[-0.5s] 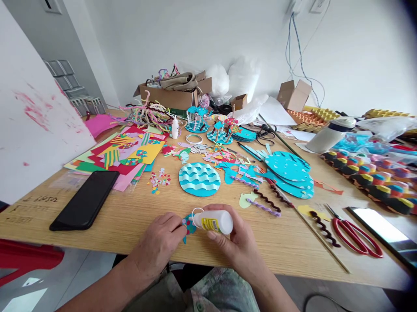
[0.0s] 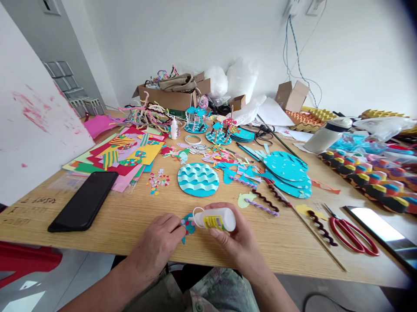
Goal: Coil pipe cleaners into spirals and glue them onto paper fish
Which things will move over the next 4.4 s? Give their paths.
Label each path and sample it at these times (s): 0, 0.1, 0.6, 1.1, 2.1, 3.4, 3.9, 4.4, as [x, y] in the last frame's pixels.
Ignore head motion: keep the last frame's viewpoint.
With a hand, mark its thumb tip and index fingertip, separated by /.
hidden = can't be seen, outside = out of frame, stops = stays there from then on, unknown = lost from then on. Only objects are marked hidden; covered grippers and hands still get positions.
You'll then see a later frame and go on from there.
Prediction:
white glue bottle with yellow label: [214, 219] [224, 215] [231, 212] [230, 213] [238, 212] [290, 208] [236, 214] [220, 213]
blue paper fish with colored dots: [188, 226] [188, 225] [190, 227] [191, 227] [199, 220] [195, 215] [197, 226] [196, 229]
left hand: [182, 233]/[183, 238] [181, 233]/[183, 239] [180, 227]/[192, 219] [185, 227]/[191, 228] [183, 227]/[192, 216] [179, 216]/[191, 224] [190, 232]/[197, 232] [192, 239]/[201, 235]
right hand: [209, 228]/[212, 209] [219, 221]/[222, 205] [227, 217]/[229, 204] [227, 218]/[228, 203] [235, 217]/[236, 204] [296, 209]/[289, 197] [230, 221]/[231, 208] [211, 221]/[214, 211]

